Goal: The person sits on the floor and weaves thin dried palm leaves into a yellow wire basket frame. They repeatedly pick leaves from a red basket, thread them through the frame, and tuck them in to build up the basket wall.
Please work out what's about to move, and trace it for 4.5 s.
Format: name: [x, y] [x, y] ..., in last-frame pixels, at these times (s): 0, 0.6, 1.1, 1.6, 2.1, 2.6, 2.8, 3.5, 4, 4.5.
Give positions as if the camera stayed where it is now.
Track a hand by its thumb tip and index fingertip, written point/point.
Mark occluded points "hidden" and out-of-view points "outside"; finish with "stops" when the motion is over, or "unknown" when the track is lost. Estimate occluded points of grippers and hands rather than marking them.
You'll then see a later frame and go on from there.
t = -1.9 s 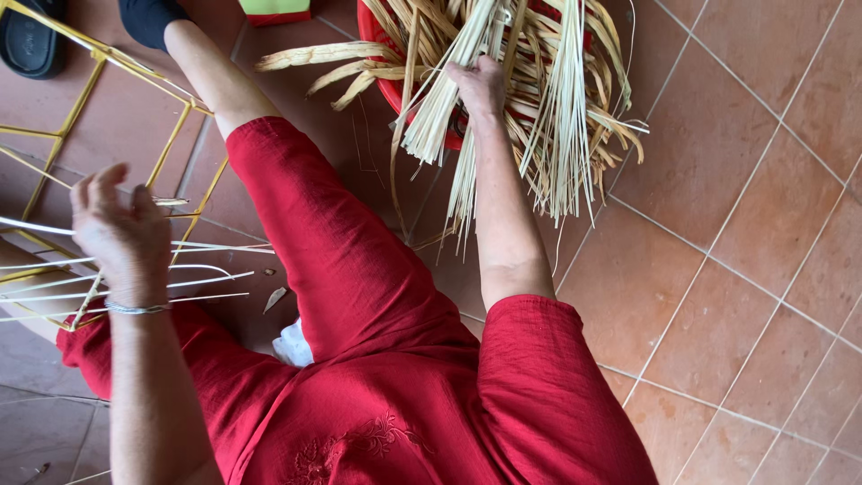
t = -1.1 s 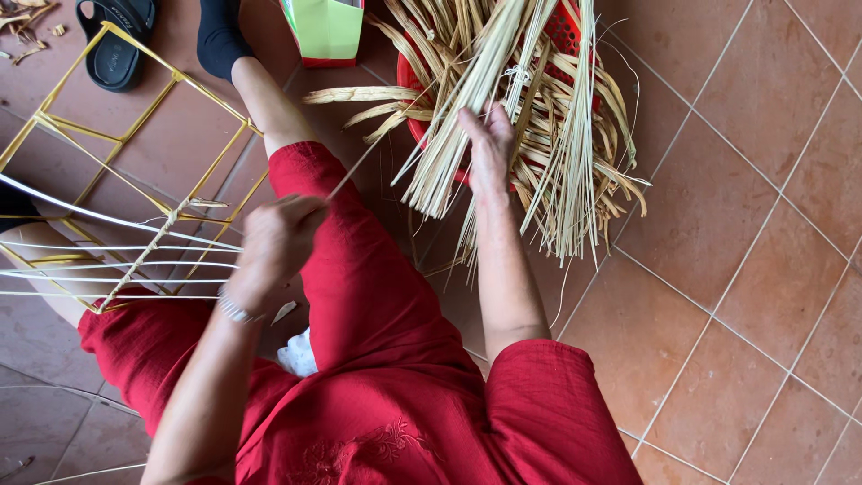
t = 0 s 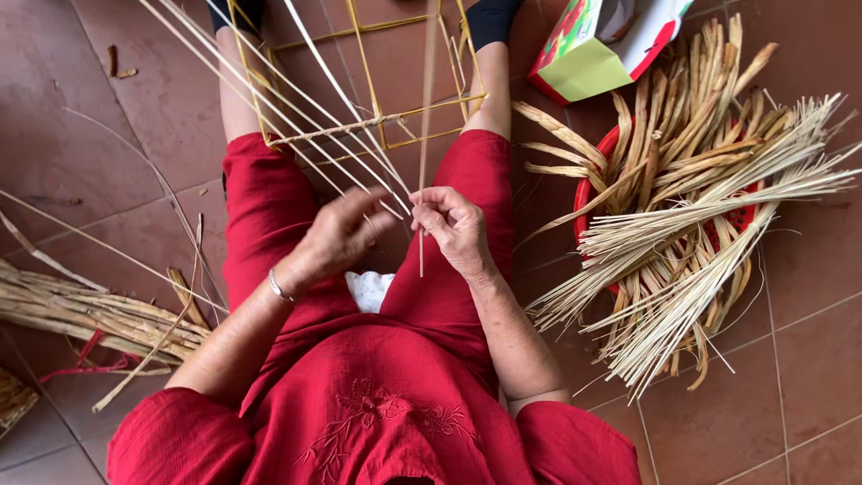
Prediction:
yellow wire basket frame: [357, 57] [370, 60] [366, 56] [364, 60] [370, 84] [362, 71] [363, 67] [366, 50] outside outside
thin pale strip: [427, 101] [400, 106] [395, 86] [390, 92] [391, 105] [391, 96] [386, 89] [396, 64] [354, 9] outside
flat tan dried leaf: [151, 354] [151, 354] [151, 354] [151, 354] [151, 354] [151, 354] [151, 354] [151, 354] [151, 354] [54, 320]
left hand: [386, 222]/[389, 195] [319, 10]/[325, 14] [391, 96]/[395, 86] [402, 103]/[393, 93] [398, 110]/[401, 106] [392, 111]/[394, 115] [395, 113]/[398, 110] [406, 105]/[409, 95] [439, 63]/[418, 29] [185, 226]/[176, 213]
right hand: [416, 208]/[412, 201] [413, 131]/[421, 117] [415, 116]/[413, 113] [403, 91]/[406, 90] [402, 136]/[403, 127] [405, 135]/[413, 130] [400, 135]/[414, 126] [417, 92]/[419, 97] [412, 57]/[426, 57] [412, 48]/[410, 41]

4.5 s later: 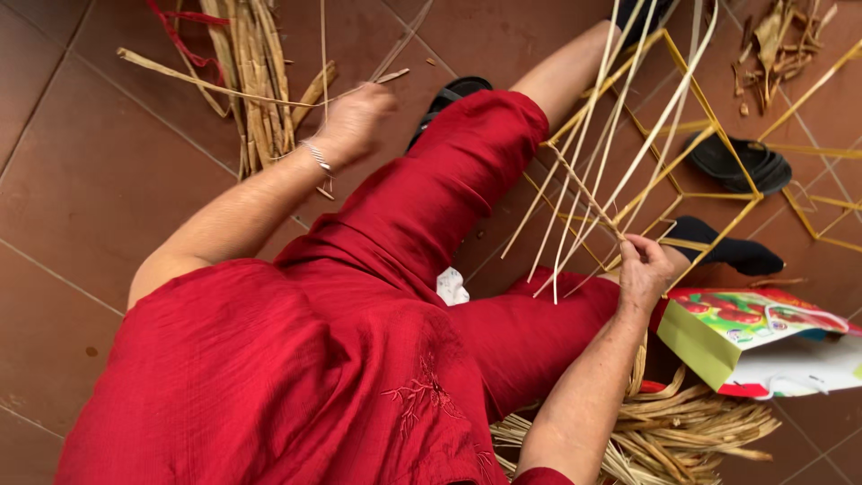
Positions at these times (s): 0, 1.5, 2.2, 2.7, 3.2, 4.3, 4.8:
yellow wire basket frame: [649, 141] [599, 201] [597, 190] [597, 186] [599, 189] stops
thin pale strip: [669, 128] [602, 236] [596, 212] [600, 210] [601, 211] [599, 196] [611, 198]
flat tan dried leaf: [256, 97] [487, 311] [530, 336] [490, 387] [498, 352] [540, 371] [714, 386]
left hand: [381, 122]/[390, 109] [512, 303]/[539, 294] [568, 243]/[573, 238] [567, 239]/[564, 230] [569, 242]/[566, 236] [572, 244]/[577, 237] [565, 252]/[571, 247]
right hand: [626, 241]/[630, 236] [582, 260]/[585, 255] [576, 278]/[572, 272] [514, 309]/[505, 302] [516, 271]/[512, 259] [546, 281]/[529, 278] [710, 335]/[683, 313]

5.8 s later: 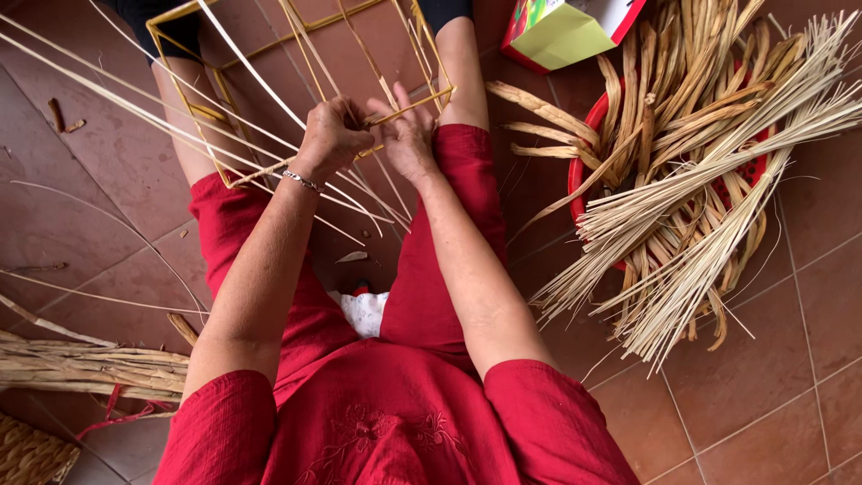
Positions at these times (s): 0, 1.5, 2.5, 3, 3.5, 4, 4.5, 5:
yellow wire basket frame: [303, 81] [303, 82] [309, 81] [304, 80] [302, 77] [308, 90] [311, 97] [316, 105]
thin pale strip: [330, 81] [327, 92] [347, 78] [342, 79] [348, 83] [353, 86] [329, 97] hidden
flat tan dried leaf: [366, 54] [397, 69] [412, 125] [390, 44] [398, 42] [406, 82] [391, 146] [385, 188]
left hand: [370, 137]/[361, 125] [374, 135]/[375, 119] [378, 139]/[365, 101] [377, 128]/[375, 108] [373, 120]/[380, 112] [375, 145]/[382, 133] [319, 137]/[322, 129] [354, 133]/[362, 130]
right hand: [380, 124]/[371, 100] [405, 87]/[420, 101] [429, 129]/[421, 159] outside outside/[341, 7] [393, 136]/[392, 118] [405, 165]/[411, 176] [467, 241]/[473, 230]

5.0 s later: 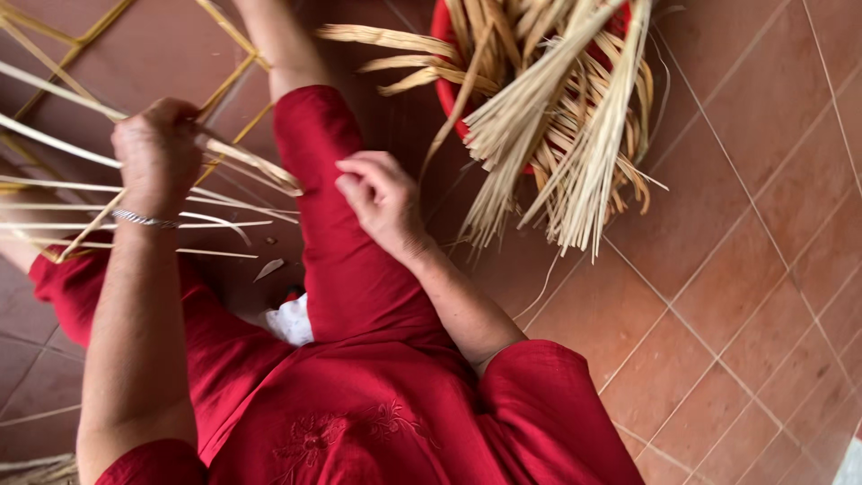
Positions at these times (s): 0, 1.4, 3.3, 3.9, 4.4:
yellow wire basket frame: [121, 101] [154, 98] [113, 103] [96, 47] [101, 68]
thin pale strip: hidden hidden [93, 74] [54, 51] [54, 51]
flat tan dried leaf: [256, 164] [316, 182] [220, 56] outside [158, 28]
thin pale strip: hidden [275, 95] [187, 56] [168, 43] [152, 33]
left hand: [187, 118]/[195, 111] [294, 149]/[290, 126] [203, 80]/[204, 73] [213, 78]/[218, 79] [215, 83]/[215, 73]
right hand: [346, 182]/[347, 168] [324, 258]/[317, 260] [216, 14]/[220, 11] [241, 106]/[247, 120] [233, 113]/[233, 101]

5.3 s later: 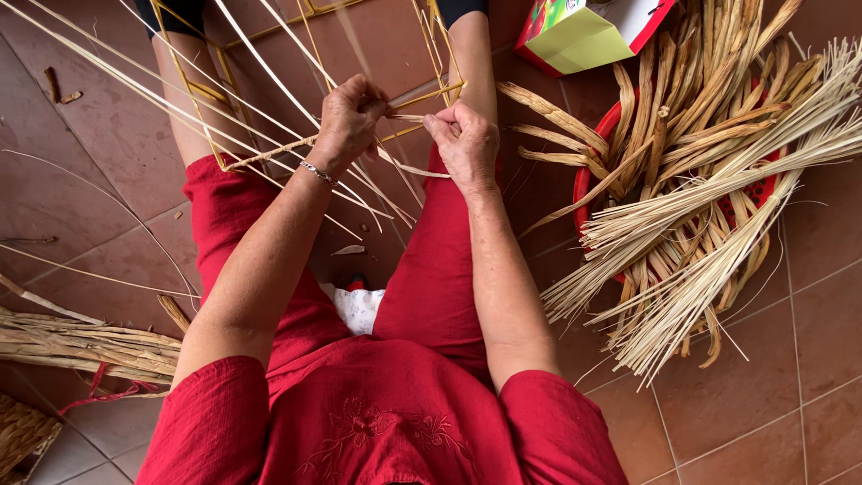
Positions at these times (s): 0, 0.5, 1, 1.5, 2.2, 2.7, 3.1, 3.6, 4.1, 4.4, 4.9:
flat tan dried leaf: [424, 141] [465, 125] [422, 6] [395, 80] [399, 62] [395, 5] outside [443, 12] [424, 151] [460, 131] [400, 41]
left hand: [382, 103]/[382, 102] [394, 119]/[379, 99] [387, 114]/[388, 94] [396, 123]/[396, 123] [395, 113]/[393, 89] [391, 114]/[400, 103] [394, 124]/[396, 121] [388, 126]/[395, 123] [358, 121]/[353, 91] [353, 128]/[358, 123] [386, 117]/[400, 96]
right hand: [428, 120]/[438, 123] [460, 69]/[462, 91] outside [413, 116]/[413, 113] [405, 48]/[412, 39] outside [423, 108]/[423, 97] [404, 127]/[402, 110] [428, 166]/[446, 172] [467, 135]/[479, 144] [401, 3]/[401, 4]

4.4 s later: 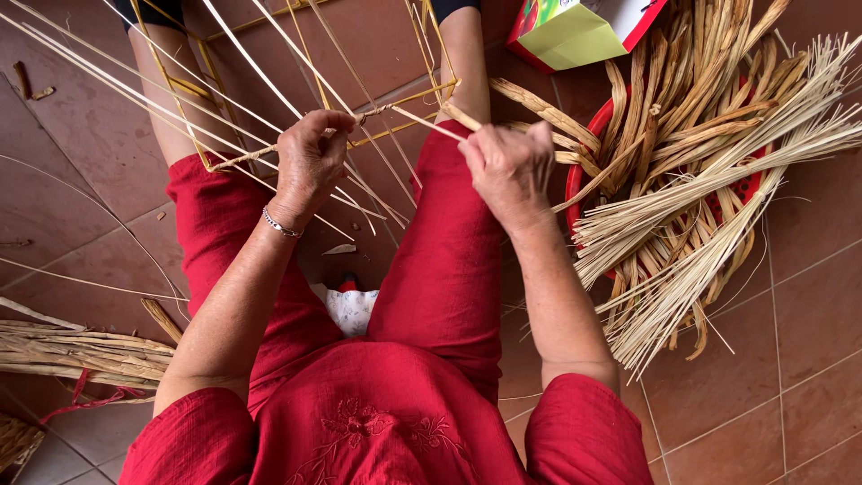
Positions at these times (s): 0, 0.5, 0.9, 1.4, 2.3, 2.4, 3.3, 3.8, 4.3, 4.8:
yellow wire basket frame: [296, 70] [293, 59] [290, 64] [297, 71] [306, 71] [298, 86] [311, 124] [319, 127] stops
flat tan dried leaf: [458, 132] [395, 36] [403, 41] [435, 147] [403, 251] [397, 280] [406, 377] stops
thin pale strip: [354, 77] [346, 62] [347, 68] [344, 89] [344, 89] [344, 89] [357, 129] [388, 152] [388, 129] [386, 135]
left hand: [345, 127]/[350, 122] [378, 115]/[393, 93] [384, 107]/[397, 88] [339, 130]/[345, 109] [156, 121]/[180, 119] [142, 130]/[171, 126] [377, 177]/[373, 164] [394, 136]/[389, 131] [307, 166]/[320, 165] [182, 159]/[178, 158]
right hand: [462, 134]/[474, 143] outside [423, 107]/[428, 101] [426, 158]/[441, 163] [432, 258]/[437, 246] [425, 286]/[430, 273] [446, 193]/[447, 201] [452, 225]/[465, 208] [393, 179]/[404, 146] [423, 187]/[431, 177]

